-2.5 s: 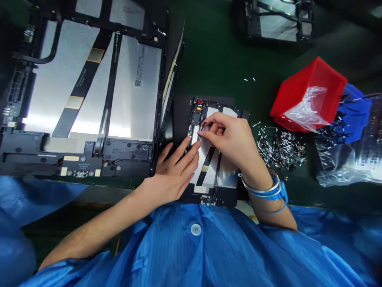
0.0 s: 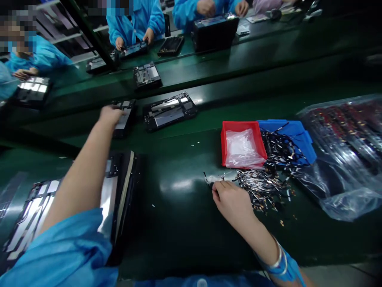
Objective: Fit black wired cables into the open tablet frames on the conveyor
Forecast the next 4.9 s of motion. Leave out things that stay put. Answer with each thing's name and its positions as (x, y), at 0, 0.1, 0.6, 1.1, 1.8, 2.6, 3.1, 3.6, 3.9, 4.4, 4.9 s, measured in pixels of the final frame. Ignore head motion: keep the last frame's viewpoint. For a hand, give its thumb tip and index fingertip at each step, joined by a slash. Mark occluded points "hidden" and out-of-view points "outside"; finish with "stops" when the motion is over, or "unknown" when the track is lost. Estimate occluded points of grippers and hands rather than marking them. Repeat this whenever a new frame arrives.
open tablet frame: (171, 111) (171, 111) (173, 107) (175, 191) (187, 210) stops
thin black cable: (207, 179) (208, 181) (205, 190) (234, 183) (197, 230) (194, 213) (193, 213) (179, 220) (178, 246) (160, 225) (163, 214)
right hand: (219, 188)/(215, 193) (218, 189)/(215, 194) (217, 195)/(213, 202) (222, 195)/(221, 194) (198, 234)/(192, 233) (202, 206)/(198, 208) (195, 213)/(191, 218) (233, 178)/(228, 172) (166, 257)/(170, 251) (152, 224)/(168, 219) (154, 212)/(168, 209)

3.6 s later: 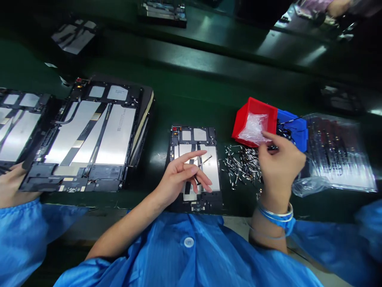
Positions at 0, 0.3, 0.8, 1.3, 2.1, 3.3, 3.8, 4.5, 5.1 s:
open tablet frame: (195, 167) (195, 167) (195, 167) (195, 167) (195, 167) (195, 167) (195, 167) (193, 167) (196, 111)
thin black cable: (203, 163) (207, 178) (175, 167) (175, 161) (178, 158) (179, 151) (178, 152) (179, 157) (195, 106)
left hand: (202, 168)/(209, 153) (197, 181)/(213, 160) (158, 188)/(161, 172) (166, 184)/(170, 170) (173, 185)/(176, 167) (174, 186)/(179, 171) (174, 186)/(179, 170) (167, 190)/(165, 167) (190, 132)/(181, 115)
right hand: (254, 143)/(250, 138) (196, 182)/(196, 181) (170, 163)/(182, 165) (168, 156)/(181, 158) (177, 152)/(180, 149) (179, 143)/(181, 145) (181, 145)/(180, 143) (214, 176)/(215, 168) (243, 172)/(238, 173)

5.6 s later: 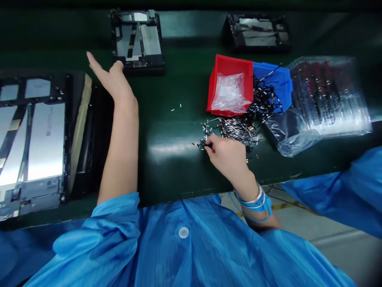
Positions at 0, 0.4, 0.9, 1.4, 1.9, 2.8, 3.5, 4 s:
thin black cable: (204, 143) (201, 142) (158, 116) (152, 113) (159, 122) (167, 124) (168, 134) (174, 137)
right hand: (210, 147)/(207, 146) (206, 144)/(206, 147) (164, 105)/(162, 105) (142, 92)/(145, 102) (162, 125)/(164, 125) (208, 95)/(210, 75) (168, 136)/(169, 142) (174, 129)/(178, 131)

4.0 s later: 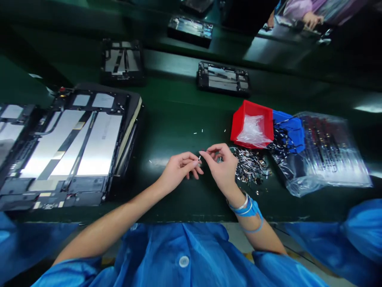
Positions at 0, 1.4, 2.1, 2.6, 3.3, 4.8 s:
open tablet frame: (223, 78) (223, 78) (223, 78) (240, 65) (189, 174) (185, 172)
thin black cable: (199, 158) (197, 145) (223, 145) (216, 148) (245, 153) (173, 168)
left hand: (202, 162)/(199, 164) (197, 155)/(193, 158) (187, 63)/(178, 61) (198, 59)/(202, 62) (181, 212)/(171, 212) (165, 191)/(168, 174)
right hand: (200, 151)/(203, 153) (215, 147)/(209, 139) (233, 148)/(228, 137) (227, 148)/(218, 149) (252, 146)/(253, 149) (173, 163)/(177, 164)

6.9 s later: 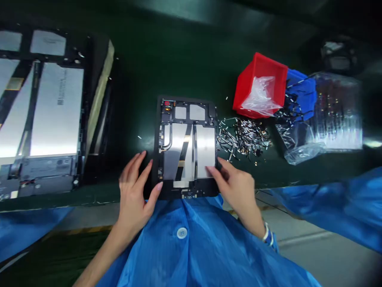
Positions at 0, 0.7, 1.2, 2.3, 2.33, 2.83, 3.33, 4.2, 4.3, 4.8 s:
open tablet frame: (187, 147) (193, 36) outside stops
stack of open tablet frames on foam pads: (39, 116) (39, 116) (39, 116) (39, 116) (39, 116) (39, 116) (39, 116) (39, 116) (33, 117) (169, 154)
thin black cable: hidden (226, 139) (217, 131) (230, 127) (230, 127) (228, 109) (227, 126) (235, 134) (238, 141) (227, 157)
left hand: (157, 179)/(157, 157) (157, 48)/(162, 47) (157, 64)/(146, 30) (224, 134)/(235, 130) (224, 133)/(234, 130) (219, 125)/(222, 130) (218, 128)/(226, 129) unknown
right hand: (210, 166)/(214, 158) (232, 139)/(226, 140) (225, 132)/(217, 132) (235, 127)/(227, 127) (238, 124)/(230, 126) (232, 120)/(222, 122) (261, 110)/(247, 107) (250, 124)/(248, 130) (255, 125)/(251, 131) (251, 146)/(255, 143)

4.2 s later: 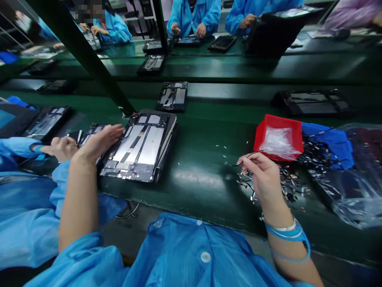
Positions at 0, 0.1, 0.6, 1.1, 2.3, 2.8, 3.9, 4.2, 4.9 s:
stack of open tablet frames on foam pads: (141, 147) (141, 147) (194, 176) (210, 180) stops
thin black cable: (233, 164) (234, 169) (217, 171) (188, 162) (187, 166) (188, 167) (188, 163) (189, 161) (189, 154)
left hand: (113, 125)/(122, 127) (122, 126)/(131, 134) (163, 156)/(169, 148) (170, 194)/(177, 171) (173, 195)/(182, 178) (176, 189)/(181, 178) (177, 197)/(189, 176) (179, 198)/(190, 179) (179, 199)/(190, 180)
right hand: (239, 159)/(244, 163) (240, 159)/(244, 164) (224, 165)/(232, 166) (181, 165)/(192, 161) (181, 162)/(189, 165) (187, 161)/(191, 164) (188, 158)/(191, 161) (191, 158)/(192, 162) (193, 151)/(192, 150)

